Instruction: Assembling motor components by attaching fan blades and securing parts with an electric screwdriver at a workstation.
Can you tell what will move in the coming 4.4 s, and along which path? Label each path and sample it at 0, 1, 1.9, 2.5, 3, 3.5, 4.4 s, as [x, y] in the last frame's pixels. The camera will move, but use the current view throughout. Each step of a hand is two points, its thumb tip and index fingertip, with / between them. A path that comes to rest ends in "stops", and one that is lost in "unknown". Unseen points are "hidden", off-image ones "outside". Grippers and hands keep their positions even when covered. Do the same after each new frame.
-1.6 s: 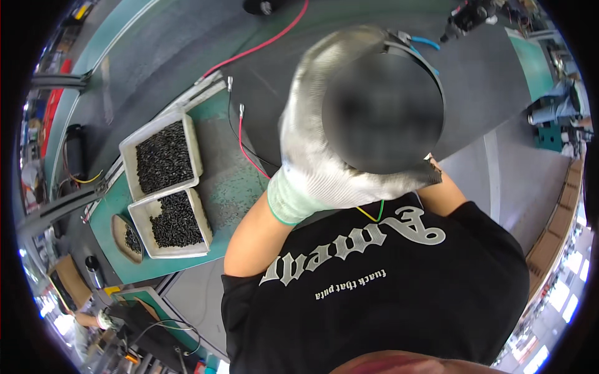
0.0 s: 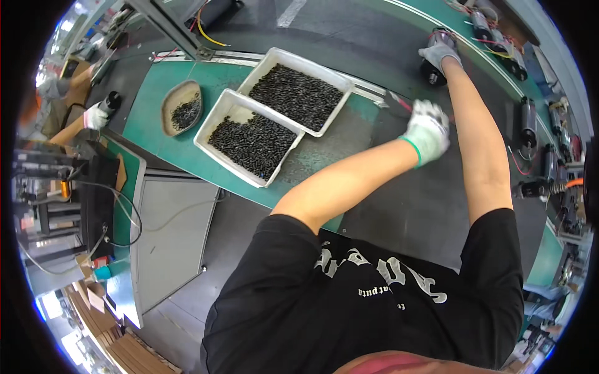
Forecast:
grey cylindrical motor with fan: [438, 54] [427, 149] [427, 149] [427, 149] [425, 162] [427, 164] [431, 146]
black and grey power screwdriver: [538, 189] [537, 188] [513, 208] [488, 222] [485, 199] [478, 203] [485, 202]
small black set screw: hidden hidden [448, 185] [435, 218] [434, 190] [428, 187] hidden
left hand: [447, 140]/[435, 119] [300, 80]/[299, 74] [435, 182]/[450, 185] [434, 207]/[436, 227] [408, 185]/[419, 197] [412, 186]/[425, 199] [353, 162]/[343, 156]
right hand: [422, 52]/[439, 32] [549, 198]/[547, 179] [511, 189]/[499, 153] [496, 198]/[495, 172] [489, 183]/[493, 167] [489, 195]/[496, 182] [510, 198]/[513, 194]

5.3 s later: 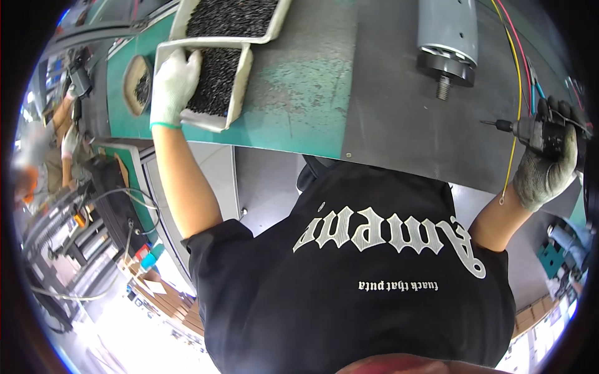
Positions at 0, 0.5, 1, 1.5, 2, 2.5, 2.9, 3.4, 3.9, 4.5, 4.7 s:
grey cylindrical motor with fan: [447, 33] [447, 33] [447, 33] [447, 56] [447, 55] [448, 54] [448, 33] [442, 43] [450, 14] stops
black and grey power screwdriver: [545, 137] [548, 145] [552, 151] [528, 111] [498, 90] [513, 102] [558, 134] hidden hidden hidden hidden
small black set screw: hidden hidden [448, 104] [450, 86] [446, 79] hidden hidden hidden hidden hidden hidden
left hand: [196, 48]/[186, 52] [192, 66]/[211, 54] [434, 100]/[445, 103] [430, 83]/[450, 106] [447, 97]/[453, 110] [446, 95]/[453, 107] [435, 89]/[443, 102] [441, 100]/[425, 92] [273, 87]/[258, 76] [138, 77]/[132, 78] [137, 80]/[132, 82]
right hand: [569, 131]/[567, 109] [583, 168]/[577, 115] [568, 134]/[558, 76] [555, 98]/[547, 53] [536, 84]/[536, 50] [540, 68]/[550, 51] unknown

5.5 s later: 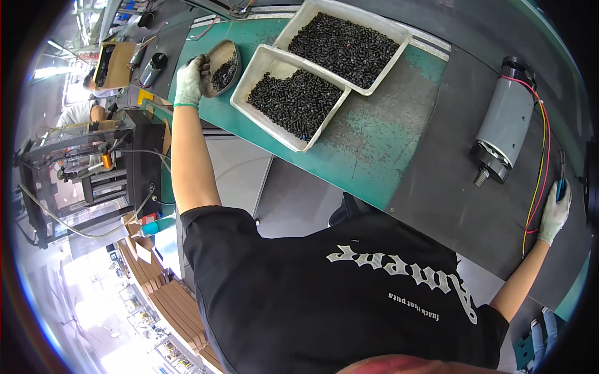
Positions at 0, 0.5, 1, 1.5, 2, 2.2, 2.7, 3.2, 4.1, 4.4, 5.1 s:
grey cylindrical motor with fan: [505, 120] [505, 120] [505, 120] [505, 120] [505, 120] [511, 121] [547, 161] [540, 206] [541, 170] [558, 102] [567, 82]
blue-handled circlip pliers: [562, 180] [562, 183] [541, 188] [532, 187] [534, 171] [572, 144] [586, 218] [570, 245] [564, 198] stops
small black circlip: hidden hidden hidden [512, 153] [516, 139] [522, 148] [538, 173] [553, 202] hidden hidden hidden
left hand: [203, 57]/[208, 58] [198, 67]/[201, 66] [471, 140]/[471, 130] [506, 139]/[504, 129] [514, 130]/[510, 127] [531, 83]/[508, 68] [564, 210]/[572, 117] [516, 272]/[565, 221] [543, 226]/[581, 145] [398, 188]/[405, 172] [376, 172]/[376, 158]
right hand: [557, 184]/[566, 180] [557, 186]/[566, 183] [531, 195]/[553, 160] [531, 205]/[550, 164] [538, 187]/[550, 150] [559, 144]/[565, 130] [561, 239]/[572, 191] unknown

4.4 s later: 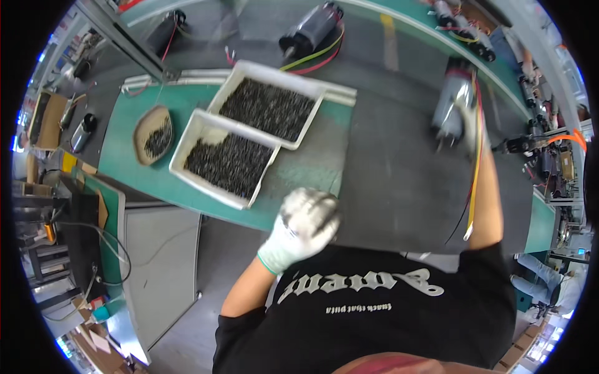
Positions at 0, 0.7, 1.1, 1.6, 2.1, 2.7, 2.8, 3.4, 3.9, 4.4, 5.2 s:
grey cylindrical motor with fan: [453, 101] [462, 80] [462, 80] [462, 80] [462, 80] [462, 80] [462, 80] hidden hidden hidden hidden
grey cylindrical motor with fan: [312, 31] [320, 28] [329, 22] [397, 104] [385, 126] [385, 126] [385, 126] [385, 126] [385, 126] [384, 150] [392, 151]
black and grey power screwdriver: [522, 144] [522, 144] [522, 144] [522, 144] [519, 140] [515, 137] [519, 145] [494, 176] [465, 180] [457, 172] [446, 171]
small black set screw: hidden hidden hidden hidden hidden hidden hidden [412, 160] [410, 185] [404, 178] hidden
left hand: [333, 217]/[336, 201] [309, 211]/[306, 198] [305, 205]/[302, 195] [420, 216]/[417, 205] [267, 87]/[255, 84] [260, 87]/[253, 84] [292, 113]/[287, 106] [406, 158]/[414, 157] [386, 186]/[391, 186] [389, 190]/[387, 185] [397, 183]/[394, 181]
right hand: [454, 99]/[455, 97] [285, 49]/[281, 57] [327, 39]/[336, 49] [424, 159]/[424, 156] [421, 191]/[411, 190] [511, 140]/[509, 129] [514, 145]/[512, 131] [528, 180]/[530, 157] [498, 175]/[492, 153] [490, 175]/[480, 150] [482, 165]/[467, 141]

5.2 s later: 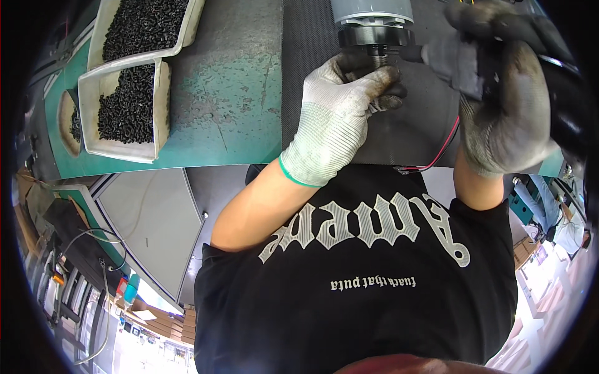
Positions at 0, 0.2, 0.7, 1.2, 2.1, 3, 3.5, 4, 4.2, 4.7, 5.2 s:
grey cylindrical motor with fan: [373, 15] [358, 4] outside outside outside outside outside outside outside [358, 13] [360, 16]
black and grey power screwdriver: [487, 70] [493, 62] [505, 84] [505, 88] [503, 91] [543, 105] [552, 137] [543, 149] [549, 149] [517, 90] [495, 68]
small black set screw: hidden hidden hidden hidden hidden hidden hidden [414, 104] [412, 97] [396, 65] [377, 54]
left hand: [387, 69]/[382, 63] [373, 66]/[379, 63] [146, 83]/[135, 82] [116, 88]/[109, 91] [111, 96]/[107, 91] [112, 92]/[103, 82] [346, 60]/[365, 80] [404, 102]/[402, 86] [398, 91]/[396, 83] [361, 74]/[368, 76] [369, 81]/[376, 73]
right hand: [555, 92]/[530, 31] [561, 85]/[547, 44] [533, 85]/[527, 65] [529, 84]/[520, 62] [533, 86]/[522, 62] [524, 79]/[531, 58] unknown

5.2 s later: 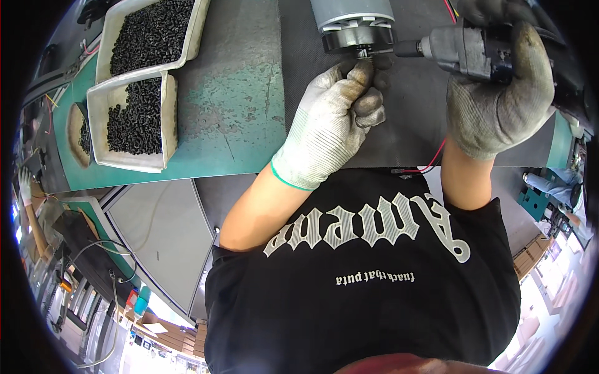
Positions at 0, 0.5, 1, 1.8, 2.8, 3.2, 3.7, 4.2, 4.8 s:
grey cylindrical motor with fan: [354, 19] [346, 8] outside outside outside outside [447, 60] [424, 83] [416, 20]
black and grey power screwdriver: [487, 52] [551, 74] [563, 94] hidden hidden hidden hidden hidden hidden
blue-handled circlip pliers: [508, 56] [508, 56] [508, 56] [503, 53] [456, 27] outside [550, 97] [544, 43] [481, 43]
small black circlip: hidden hidden hidden hidden outside hidden [478, 58] [490, 96] hidden
left hand: [368, 81]/[374, 72] [366, 73]/[367, 79] [282, 102]/[263, 99] [77, 127]/[73, 123] outside outside unknown

